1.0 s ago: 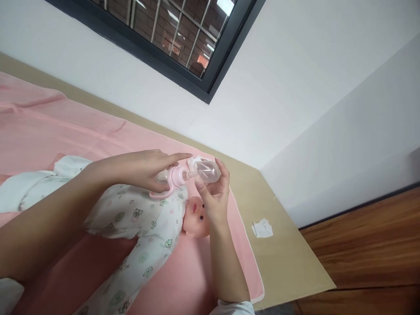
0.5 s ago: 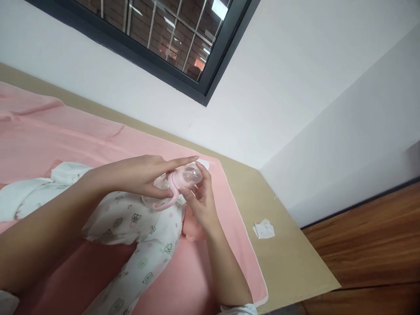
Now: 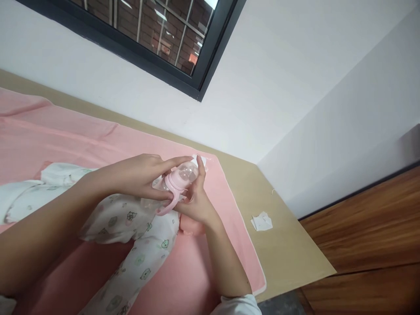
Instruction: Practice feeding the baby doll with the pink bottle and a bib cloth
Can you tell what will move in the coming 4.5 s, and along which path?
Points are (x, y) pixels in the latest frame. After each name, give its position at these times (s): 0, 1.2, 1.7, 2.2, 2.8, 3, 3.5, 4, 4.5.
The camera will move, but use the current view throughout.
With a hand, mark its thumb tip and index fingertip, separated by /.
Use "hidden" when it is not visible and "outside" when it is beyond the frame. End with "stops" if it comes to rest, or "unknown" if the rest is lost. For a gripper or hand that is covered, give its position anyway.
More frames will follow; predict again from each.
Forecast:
pink baby bottle with handles: (172, 185) (218, 184) stops
clear bottle cap: (187, 172) (225, 177) (228, 176) stops
right hand: (163, 208)/(196, 155) (217, 183)/(229, 170) (218, 183)/(233, 171) (221, 187)/(234, 176) (222, 193)/(219, 190) stops

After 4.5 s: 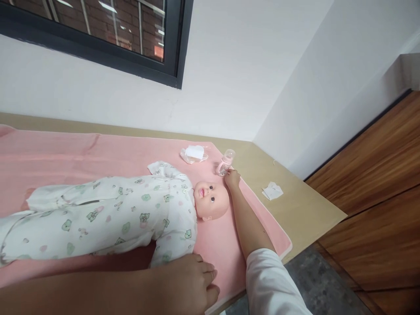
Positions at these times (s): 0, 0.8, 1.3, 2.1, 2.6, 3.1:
pink baby bottle with handles: (224, 164) (224, 164) (224, 164) (225, 151) (182, 165) (167, 174)
clear bottle cap: (230, 155) (230, 155) (230, 155) (234, 143) (202, 154) (188, 165)
left hand: (210, 309)/(209, 289) outside/(210, 287) (208, 302)/(218, 288) (191, 198)/(202, 195) (181, 178)/(177, 144) (170, 182)/(179, 154)
right hand: (228, 173)/(225, 170) (228, 173)/(228, 169) (234, 167)/(238, 160) (228, 145)/(236, 135) (192, 177)/(197, 136) (172, 191)/(181, 142)

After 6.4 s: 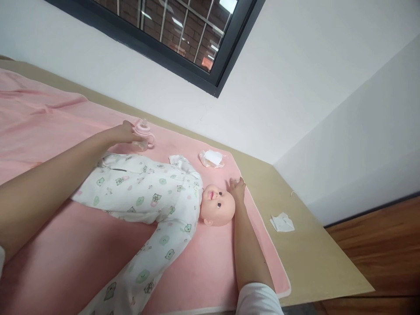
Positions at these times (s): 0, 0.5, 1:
pink baby bottle with handles: (142, 135) (146, 138) (150, 142)
right hand: (231, 178)/(240, 176) (233, 178)/(241, 176) (230, 176)/(235, 169)

